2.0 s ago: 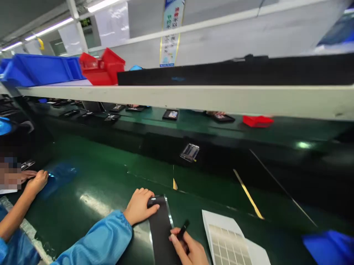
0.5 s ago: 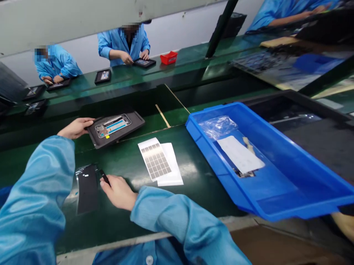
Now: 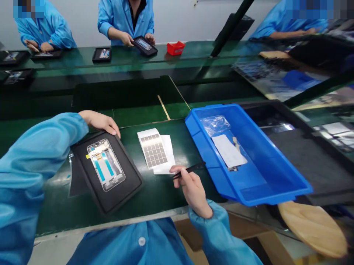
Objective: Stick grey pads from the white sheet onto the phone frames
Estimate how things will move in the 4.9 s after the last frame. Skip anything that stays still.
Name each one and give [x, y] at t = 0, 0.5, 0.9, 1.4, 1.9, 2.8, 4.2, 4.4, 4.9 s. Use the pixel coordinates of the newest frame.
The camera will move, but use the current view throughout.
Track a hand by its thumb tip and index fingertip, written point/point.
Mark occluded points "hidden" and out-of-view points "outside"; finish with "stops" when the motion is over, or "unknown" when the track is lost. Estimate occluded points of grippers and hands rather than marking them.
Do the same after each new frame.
black tweezers: [189, 170] [188, 147] [180, 136] [170, 137] [170, 138] [174, 137] [133, 159] [134, 159] [137, 155]
black tray with phone frame: [107, 169] [119, 157] stops
small grey pad: hidden hidden hidden hidden hidden hidden [114, 168] [114, 168] [121, 162]
left hand: [116, 137]/[119, 137] [151, 130]/[155, 129] [157, 147]/[158, 140] [158, 149]/[156, 138] [157, 149]/[156, 138] [158, 149]/[156, 138] [113, 168]/[114, 169] [113, 167]/[114, 168] [108, 167]/[110, 170]
right hand: [181, 169]/[171, 172] [176, 148]/[178, 146] [168, 137]/[169, 135] [162, 139]/[162, 138] [161, 140]/[162, 139] [165, 139]/[167, 137] [120, 164]/[125, 161] [121, 163]/[126, 160] [124, 159]/[129, 158]

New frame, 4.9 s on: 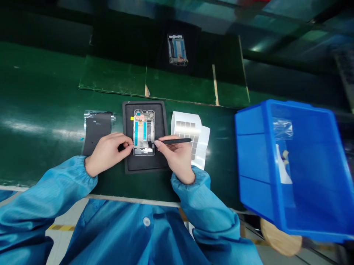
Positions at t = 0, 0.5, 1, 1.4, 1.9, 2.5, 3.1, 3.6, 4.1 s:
black tweezers: [174, 141] [173, 129] [169, 128] [164, 126] [166, 128] stops
small grey pad: [149, 144] [147, 130] [142, 131] stops
left hand: [131, 144]/[132, 147] [133, 139]/[137, 133] [133, 142]/[136, 138] [134, 141]/[136, 135] [135, 141]/[137, 131] stops
right hand: [155, 141]/[159, 140] [156, 127]/[160, 127] [152, 127]/[155, 127] [148, 127]/[151, 127] stops

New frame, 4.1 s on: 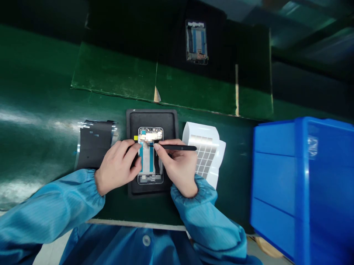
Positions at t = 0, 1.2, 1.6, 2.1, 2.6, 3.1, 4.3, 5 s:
black tweezers: [176, 147] [177, 147] [179, 147] [182, 147] [154, 158] [127, 164] [134, 167] [136, 167]
black film sheet: [96, 144] [96, 144] [96, 144] [96, 144] [97, 152] [99, 165] [107, 169] [107, 168]
left hand: [138, 157]/[142, 145] [138, 156]/[146, 143] [139, 157]/[146, 146] [130, 159]/[134, 149] [89, 137]/[89, 122] [92, 158]/[94, 142] [97, 157]/[100, 150] [97, 158]/[101, 153]
right hand: [156, 145]/[159, 143] [158, 143]/[161, 141] [160, 143]/[163, 141] [160, 144]/[164, 141] [130, 155]/[134, 150] [105, 161]/[111, 155] [114, 165]/[121, 158] [116, 163]/[122, 158]

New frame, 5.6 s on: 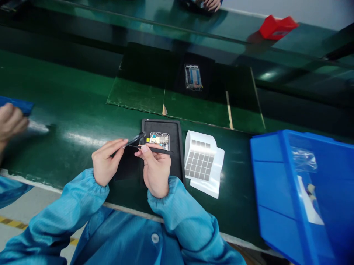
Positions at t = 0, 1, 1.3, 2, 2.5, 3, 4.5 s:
black tweezers: [154, 150] [180, 151] [180, 151] [179, 151] [179, 151] [187, 152] [226, 153]
black tray with phone frame: [162, 151] [162, 151] [162, 151] [162, 151] [162, 151] [162, 151] [59, 129]
black film sheet: [130, 156] [113, 147] stops
left hand: [122, 145]/[127, 141] [151, 147]/[154, 137] [151, 147]/[154, 138] [151, 147]/[155, 138] [151, 147]/[156, 140] [152, 151]/[158, 143] [79, 96]/[72, 87]
right hand: [144, 144]/[145, 145] [166, 144]/[168, 145] [165, 144]/[167, 145] [164, 144]/[166, 145] [164, 144]/[166, 145] [170, 143]/[173, 144] [213, 145]/[211, 145]

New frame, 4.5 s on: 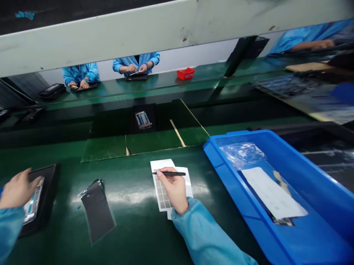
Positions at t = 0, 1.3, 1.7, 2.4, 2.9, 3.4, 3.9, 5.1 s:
black tweezers: [170, 174] [163, 162] [150, 157] [185, 170] [184, 174] [184, 176] [185, 176] [186, 179]
black tray with phone frame: [144, 119] [130, 158] [135, 201] [120, 196] stops
black film sheet: [98, 212] [98, 212] [83, 199] stops
left hand: [54, 166]/[51, 160] [131, 204]/[127, 193] [86, 214]/[92, 197] [147, 183]/[151, 179] [165, 184]/[165, 170] [165, 184]/[167, 171] [165, 184]/[167, 171] [154, 178]/[158, 166]
right hand: [158, 171]/[160, 171] [151, 162]/[155, 161] [141, 166]/[140, 161] [177, 167]/[178, 170] [172, 176]/[175, 172] [172, 177]/[177, 174] [173, 176]/[177, 174] [172, 179]/[179, 177]

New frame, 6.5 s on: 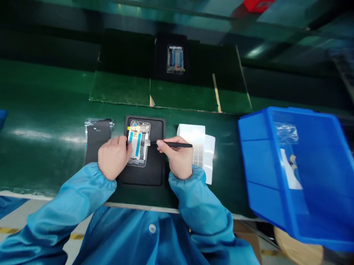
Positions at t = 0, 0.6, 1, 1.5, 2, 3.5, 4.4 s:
black tweezers: [174, 145] [164, 140] [163, 142] [162, 142] [163, 142] [167, 141] [166, 142]
left hand: [128, 144]/[124, 144] [131, 157]/[131, 150] [134, 149]/[134, 145] [133, 150]/[134, 145] [133, 150]/[134, 145] [134, 151]/[140, 142] [133, 156]/[138, 146]
right hand: [158, 142]/[164, 143] [147, 138]/[153, 139] [146, 140]/[152, 141] [145, 140]/[151, 142] [146, 140]/[151, 142] [151, 137]/[157, 139] [152, 137]/[157, 139]

